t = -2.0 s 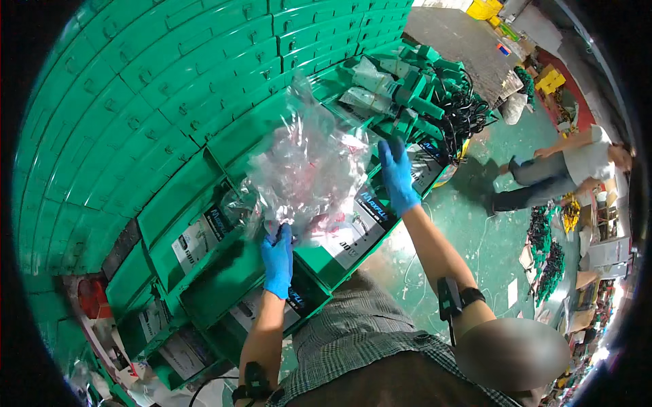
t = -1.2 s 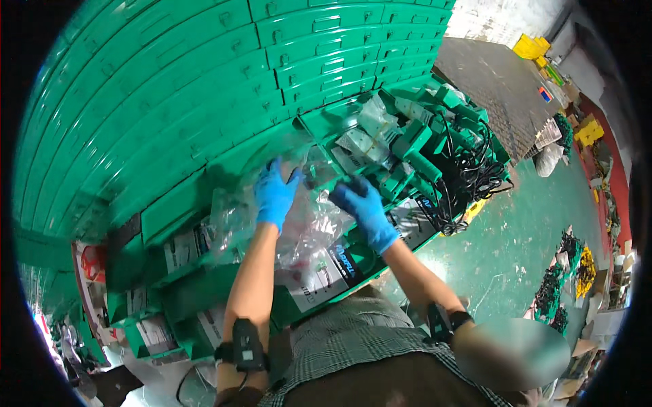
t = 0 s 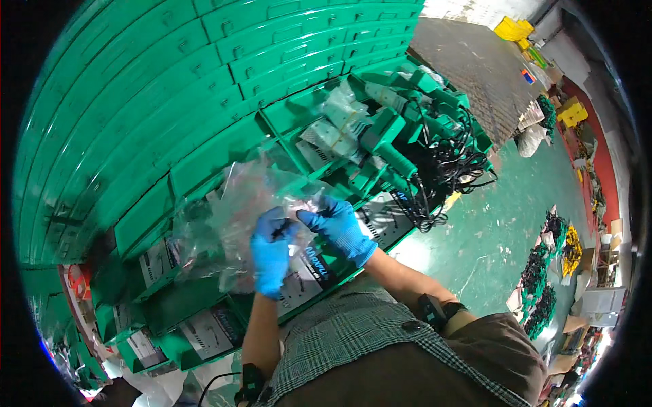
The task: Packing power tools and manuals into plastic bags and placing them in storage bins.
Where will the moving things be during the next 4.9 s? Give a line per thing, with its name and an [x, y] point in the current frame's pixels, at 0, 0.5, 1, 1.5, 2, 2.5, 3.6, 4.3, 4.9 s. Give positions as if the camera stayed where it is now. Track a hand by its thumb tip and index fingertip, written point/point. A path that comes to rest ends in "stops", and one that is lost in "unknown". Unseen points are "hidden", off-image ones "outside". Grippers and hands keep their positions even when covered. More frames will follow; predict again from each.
green power tool with wrapped head and black cord: [379, 130] [379, 130] [379, 130] [414, 111] [300, 229] [281, 257] [248, 373] [215, 376] [210, 353]
clear plastic bag: [260, 203] [266, 192] [249, 192] [234, 210] [275, 176] [120, 260] [191, 382] [198, 399] [211, 397]
left hand: [295, 226]/[282, 209] [241, 220]/[242, 183] [248, 218]/[232, 207] [240, 236]/[210, 223] [244, 200]/[243, 173] [129, 277]/[106, 270] outside/[176, 397] [252, 383]/[212, 393] [271, 388]/[252, 380]
right hand: [301, 215]/[311, 219] [333, 223]/[328, 203] [404, 121]/[397, 121] [470, 128]/[456, 126] [356, 308]/[329, 260] [353, 301]/[319, 264] [307, 387]/[272, 367] [265, 394]/[245, 377] [245, 353]/[240, 348]

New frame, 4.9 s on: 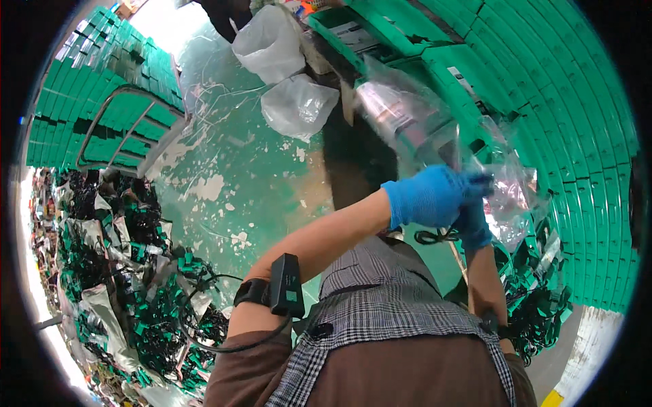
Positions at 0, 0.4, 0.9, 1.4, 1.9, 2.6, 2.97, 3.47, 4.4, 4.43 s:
green power tool with wrapped head and black cord: [420, 130] [513, 117] [550, 146] [540, 136] [490, 52] [383, 3] [386, 8] [394, 20] [394, 26] [393, 26]
clear plastic bag: [418, 122] [518, 122] [550, 162] [544, 139] [486, 55] [377, 9] [380, 20] [399, 34] stops
left hand: [455, 209]/[485, 195] [512, 86]/[512, 88] [538, 114]/[539, 111] [536, 125]/[541, 126] [477, 40]/[482, 41] [334, 2]/outside [358, 0]/[364, 8] [363, 15]/[388, 16] [375, 22]/[386, 18] [374, 22]/[385, 18]
right hand: [461, 181]/[449, 172] [513, 162]/[514, 139] [572, 192]/[579, 196] [524, 183]/[535, 167] [414, 161]/[398, 142] [382, 103]/[367, 101] [373, 31]/[367, 39] [409, 31]/[411, 32] [389, 38]/[396, 48] [386, 36]/[394, 47]

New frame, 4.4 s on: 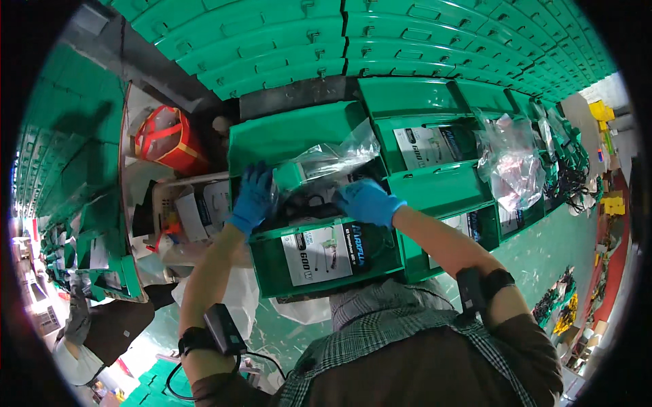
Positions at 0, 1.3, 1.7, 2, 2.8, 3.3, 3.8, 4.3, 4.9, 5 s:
green power tool with wrapped head and black cord: [304, 175] [307, 183] [322, 183] stops
clear plastic bag: [318, 168] [320, 181] [330, 183] stops
clear plastic bag: hidden hidden hidden [525, 165] [590, 175] [591, 138] [547, 183] [568, 208] [569, 142] [575, 119]
pile of clear plastic bags with red print: [509, 163] [509, 163] [509, 163] [509, 163] [521, 177] [517, 160] [515, 169] stops
left hand: [273, 191]/[272, 171] [262, 186]/[272, 165] [288, 212]/[288, 198] [397, 195]/[396, 184] [586, 149]/[585, 141] [572, 131]/[578, 123] [534, 229]/[543, 227] [557, 217]/[555, 202] [543, 131]/[547, 112] [546, 125]/[549, 105]
right hand: [334, 206]/[344, 196] [318, 226]/[306, 206] [386, 156]/[376, 144] [478, 202]/[472, 202] [544, 209]/[557, 182] [563, 153]/[556, 144] [548, 204]/[541, 200] [559, 208]/[554, 205] [565, 159]/[570, 150] [558, 150]/[562, 146]

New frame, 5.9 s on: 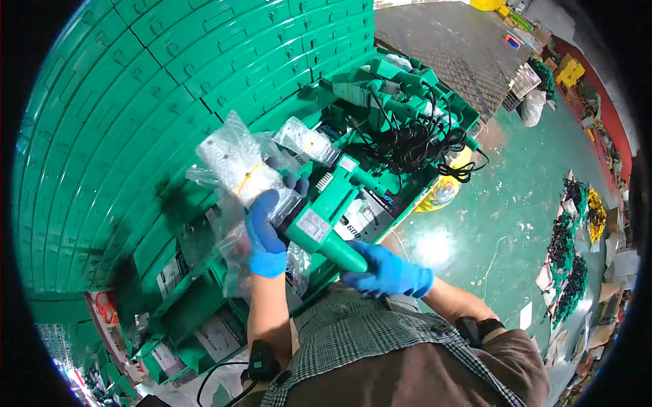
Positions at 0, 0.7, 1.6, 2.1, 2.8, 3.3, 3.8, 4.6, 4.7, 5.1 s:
green power tool with wrapped head and black cord: [301, 212] [296, 280] [213, 334] [186, 333] [155, 324] [168, 367] [167, 388] [174, 350] [167, 356] [171, 353]
clear plastic bag: [234, 188] [181, 235] [157, 302] [150, 341] [143, 332] [168, 372] [168, 389] [172, 351] [165, 356] [170, 353]
left hand: [270, 196]/[269, 164] [238, 269]/[201, 236] [184, 326]/[168, 302] [183, 346]/[167, 319] [167, 341]/[151, 325] [188, 391]/[187, 381] outside/[174, 395] [171, 354]/[164, 345] [165, 360]/[160, 352] [169, 364]/[165, 355]
right hand: [347, 287]/[340, 256] [339, 336]/[328, 330] [246, 371]/[236, 342] [229, 365]/[206, 345] [164, 340]/[167, 337] [249, 389]/[258, 385] [218, 404]/[222, 403] [182, 357]/[178, 351] [178, 367]/[170, 360] [186, 372]/[180, 365]

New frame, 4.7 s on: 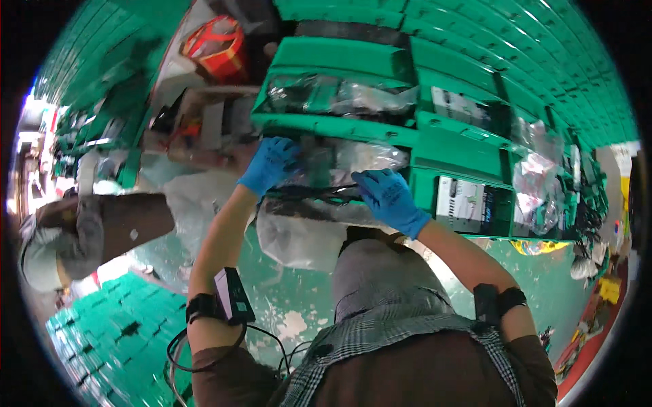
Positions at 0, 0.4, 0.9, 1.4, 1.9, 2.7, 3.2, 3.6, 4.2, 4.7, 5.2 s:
green power tool with wrapped head and black cord: [326, 163] [326, 164] [325, 163] [344, 168] stops
clear plastic bag: [336, 163] [336, 164] [330, 163] [351, 168] stops
pile of clear plastic bags with red print: [537, 181] [537, 181] [537, 181] [537, 181] [537, 181] [537, 181] [537, 181] [537, 181] [560, 170] [592, 186] [592, 186]
left hand: [294, 163]/[299, 148] [292, 173]/[291, 157] [289, 184]/[282, 160] [513, 308]/[526, 269] [571, 302]/[575, 270] [586, 293]/[586, 268] [583, 276]/[585, 257] [581, 268]/[581, 256] [527, 156]/[528, 145] [519, 149]/[522, 129] [522, 147]/[525, 142]
right hand: [362, 196]/[359, 177] [338, 207]/[334, 190] [415, 134]/[399, 135] [530, 140]/[528, 136] [557, 151]/[556, 152] [578, 172]/[577, 174] [577, 164]/[577, 164] [579, 160]/[578, 157] [552, 155]/[560, 149] [557, 164]/[549, 162] [558, 192]/[551, 177]

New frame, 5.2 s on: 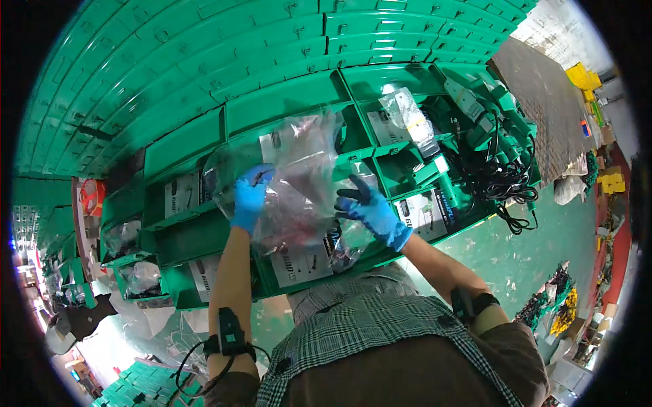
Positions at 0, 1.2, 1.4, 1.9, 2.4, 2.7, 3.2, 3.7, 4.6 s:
green power tool with wrapped head and black cord: [431, 161] [431, 161] [431, 161] [423, 155] [436, 166] [382, 149] [288, 259] [263, 234] [141, 223]
clear plastic bag: [250, 173] [289, 150] [292, 151] [300, 148] [290, 119] [293, 123] [212, 306] [269, 264] [138, 226]
left hand: [267, 177]/[269, 168] [278, 187]/[275, 182] [297, 192]/[304, 177] [291, 171]/[277, 147] [292, 116]/[254, 81] [363, 187]/[351, 134] [327, 279]/[253, 263] [346, 316]/[343, 296] [151, 250]/[155, 233]
right hand: [345, 204]/[353, 175] [355, 194]/[368, 172] [372, 206]/[376, 182] [452, 180]/[459, 157] [488, 225]/[473, 196] [441, 191]/[414, 189] [373, 273]/[347, 242] [343, 276]/[315, 228] [198, 294]/[181, 267]

